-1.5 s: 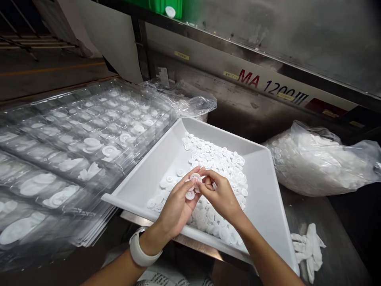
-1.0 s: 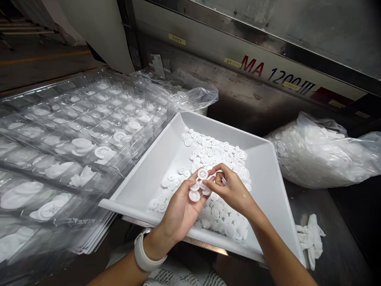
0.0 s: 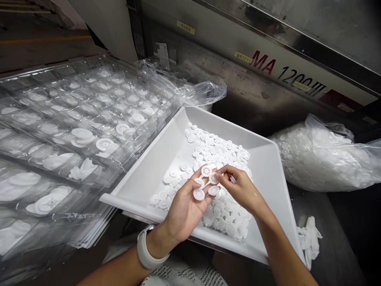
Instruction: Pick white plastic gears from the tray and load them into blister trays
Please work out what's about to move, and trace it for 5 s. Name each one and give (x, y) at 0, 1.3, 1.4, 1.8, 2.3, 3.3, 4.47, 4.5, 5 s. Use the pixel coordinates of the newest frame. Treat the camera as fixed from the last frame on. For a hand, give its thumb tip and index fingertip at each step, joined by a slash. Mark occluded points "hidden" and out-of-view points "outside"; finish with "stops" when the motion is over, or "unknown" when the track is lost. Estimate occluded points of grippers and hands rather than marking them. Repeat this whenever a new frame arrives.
handful of white plastic gears: (207, 182) (206, 188) (207, 186) (208, 192) (206, 195) (205, 193) (204, 193) (204, 193) (207, 195)
left hand: (205, 182)/(208, 164) (197, 173)/(214, 169) (199, 173)/(214, 166) (201, 175)/(216, 166) (200, 179)/(214, 168) (200, 177)/(212, 166) (202, 179)/(208, 167) (202, 179)/(208, 167) (207, 181)/(217, 167)
right hand: (215, 174)/(217, 180) (202, 192)/(202, 170) (215, 177)/(213, 163) (217, 176)/(218, 175) (234, 170)/(236, 170) (220, 195)/(214, 180) (218, 192)/(214, 179) (218, 191)/(214, 179) (217, 186)/(214, 177)

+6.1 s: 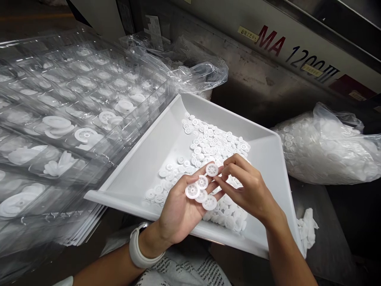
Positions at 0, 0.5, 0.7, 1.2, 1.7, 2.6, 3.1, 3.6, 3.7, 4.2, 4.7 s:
handful of white plastic gears: (203, 188) (202, 188) (201, 187) (201, 186) (198, 184) (202, 179) (201, 179) (198, 177) (199, 177) (195, 171) (194, 172)
single white plastic gear: hidden hidden hidden hidden hidden (199, 179) (198, 178) (195, 177) (195, 177) (189, 173) (189, 173)
left hand: (203, 173)/(215, 159) (201, 174)/(213, 160) (200, 173)/(212, 160) (199, 174)/(211, 160) (197, 171)/(207, 160) (199, 173)/(205, 159) (200, 174)/(203, 159) (196, 172)/(201, 157) (196, 172)/(201, 157) (192, 170)/(198, 150) (190, 169)/(197, 150)
right hand: (221, 178)/(225, 183) (219, 183)/(219, 186) (218, 186)/(218, 190) (216, 189)/(210, 190) (211, 209)/(208, 201) (223, 179)/(219, 181) (222, 178)/(217, 180) (208, 200)/(206, 199) (205, 199)/(200, 197) (215, 189)/(208, 190) (215, 188)/(207, 188)

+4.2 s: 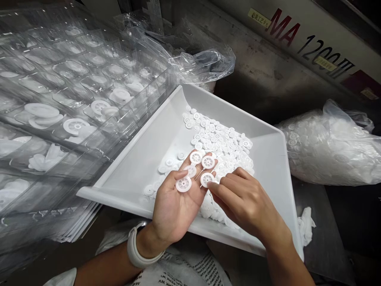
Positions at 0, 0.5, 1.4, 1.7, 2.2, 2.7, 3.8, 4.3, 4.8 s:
handful of white plastic gears: (197, 169) (196, 170) (195, 171) (197, 170) (197, 171) (204, 174) stops
single white plastic gear: (190, 171) (190, 171) (190, 171) (190, 169) (190, 170) (198, 174) (195, 174) stops
left hand: (193, 167)/(200, 147) (192, 166)/(199, 146) (190, 168)/(195, 148) (191, 168)/(196, 148) (196, 168)/(197, 147) (197, 168)/(205, 152) (199, 174)/(201, 148) (198, 173)/(200, 147) (192, 169)/(203, 149)
right hand: (217, 188)/(210, 190) (217, 188)/(209, 187) (237, 182)/(233, 179) (241, 171)/(238, 170) (216, 186)/(214, 178) (201, 197)/(197, 190) (208, 200)/(202, 202) stops

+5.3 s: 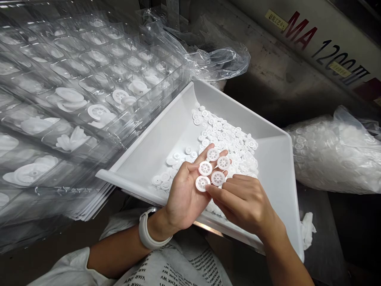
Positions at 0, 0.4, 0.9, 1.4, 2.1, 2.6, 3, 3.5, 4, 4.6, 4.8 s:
single white plastic gear: (205, 168) (205, 168) (205, 168) (205, 168) (210, 171) (266, 162) (262, 167) (256, 172) (250, 177) (253, 175) (255, 176)
left hand: (202, 161)/(215, 144) (202, 160)/(215, 143) (203, 163)/(213, 145) (206, 165)/(212, 144) (208, 160)/(221, 148) (204, 158)/(216, 147) (200, 155)/(214, 144) (208, 162)/(218, 147) (215, 169)/(219, 146) stops
right hand: (215, 192)/(209, 191) (216, 192)/(210, 191) (215, 192)/(209, 191) (214, 191)/(209, 188) (217, 182)/(209, 170) (279, 150)/(275, 161) (211, 201)/(206, 194) (217, 185)/(211, 178) (228, 173)/(229, 161) (231, 170)/(231, 160) (234, 168)/(233, 160)

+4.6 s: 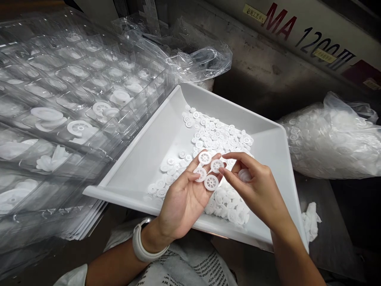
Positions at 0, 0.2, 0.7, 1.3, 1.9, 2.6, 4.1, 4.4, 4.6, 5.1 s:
handful of white plastic gears: (208, 170) (208, 170) (207, 169) (205, 166) (203, 165) (204, 163) (252, 258) hidden hidden outside
single white plastic gear: (245, 175) (246, 175) (236, 184) (238, 181) (242, 173) outside hidden hidden hidden hidden
right hand: (222, 172)/(222, 161) (225, 170)/(223, 162) (212, 188)/(210, 177) (212, 188)/(211, 177) (222, 171)/(218, 169) outside (298, 214)/(261, 156) unknown

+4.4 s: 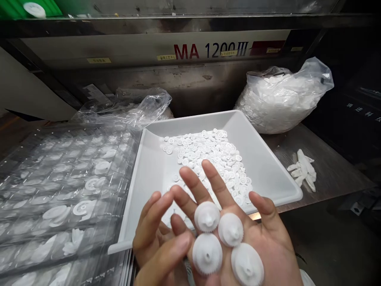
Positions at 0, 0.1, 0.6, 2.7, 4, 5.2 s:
handful of white plastic gears: (223, 240) (224, 228) (225, 223) (236, 230) (229, 222) (208, 200)
left hand: (206, 251)/(191, 227) (210, 244)/(208, 229) (210, 240)/(208, 225) (220, 251)/(219, 238) (216, 260)/(200, 209) (176, 196)/(187, 175)
right hand: (252, 188)/(208, 165) (251, 186)/(215, 160) (247, 186)/(213, 159) (256, 200)/(224, 160) (252, 188)/(214, 163) (207, 191)/(191, 160)

